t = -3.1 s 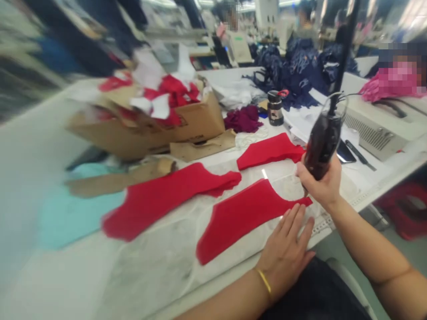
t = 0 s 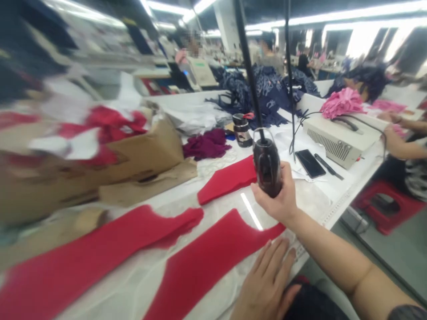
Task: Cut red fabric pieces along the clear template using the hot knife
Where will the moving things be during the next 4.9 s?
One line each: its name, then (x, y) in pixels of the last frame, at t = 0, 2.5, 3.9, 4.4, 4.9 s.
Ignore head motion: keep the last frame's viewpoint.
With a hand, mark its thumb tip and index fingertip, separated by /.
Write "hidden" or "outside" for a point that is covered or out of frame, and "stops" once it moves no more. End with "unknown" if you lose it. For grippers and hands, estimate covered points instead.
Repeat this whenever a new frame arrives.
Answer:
black hot knife: (268, 166) (252, 166) hidden hidden hidden
right hand: (251, 186)/(268, 170) (242, 187)/(257, 156) unknown

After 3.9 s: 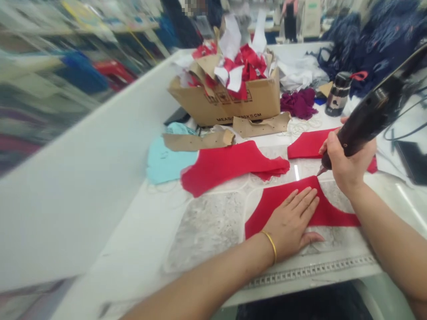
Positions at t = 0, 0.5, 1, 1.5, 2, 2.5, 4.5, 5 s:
black hot knife: hidden hidden hidden (313, 170) (239, 193) (221, 207) hidden (288, 134)
left hand: (325, 241)/(317, 198) (325, 241)/(318, 200) (321, 267)/(316, 215) (316, 281)/(303, 225) (317, 276)/(300, 227) (318, 271)/(302, 226) (300, 273)/(286, 217) (300, 276)/(287, 219)

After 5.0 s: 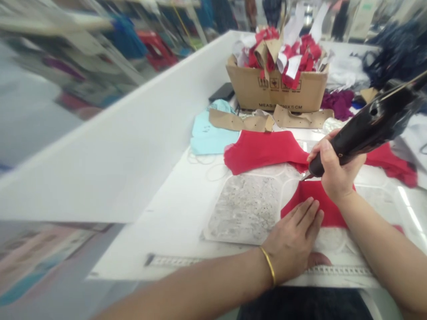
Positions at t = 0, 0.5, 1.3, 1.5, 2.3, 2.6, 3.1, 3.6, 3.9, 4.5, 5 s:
black hot knife: (364, 130) (363, 143) (368, 149) (368, 152) (383, 135) (386, 132) (403, 132) (426, 133) outside (426, 193) (412, 205)
left hand: (333, 270)/(320, 213) (337, 274)/(323, 215) (335, 262)/(321, 211) (337, 267)/(323, 214) (330, 253)/(317, 207) (330, 253)/(316, 206) (331, 251)/(316, 205) (330, 248)/(317, 205) (326, 240)/(318, 199) (299, 210)/(318, 204) (305, 213)/(318, 206)
right hand: (318, 140)/(329, 139) (313, 153)/(319, 152) (324, 153)/(337, 140) (321, 159)/(332, 145) (340, 140)/(354, 131) (340, 139)/(353, 130) (354, 138)/(362, 132) (379, 134)/(383, 136) (384, 137)/(388, 137) (376, 190)/(378, 172) (343, 208)/(357, 200)

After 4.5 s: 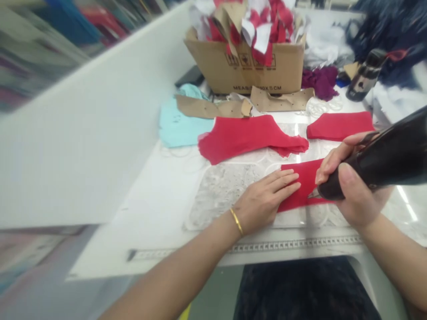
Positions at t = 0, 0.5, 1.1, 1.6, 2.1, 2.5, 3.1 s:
black hot knife: (387, 157) (370, 170) (396, 177) (417, 170) (410, 165) outside (425, 169)
left hand: (280, 193)/(299, 186) (288, 196)/(301, 187) (282, 197)/(308, 191) (310, 197)/(323, 186) (309, 196)/(325, 185) (315, 195)/(332, 188) (320, 195)/(331, 187)
right hand: (339, 160)/(346, 143) (308, 183)/(317, 172) (350, 181)/(353, 160) (356, 175)/(365, 159) (345, 174)/(351, 184) (378, 172)/(383, 158) (378, 168)/(384, 154)

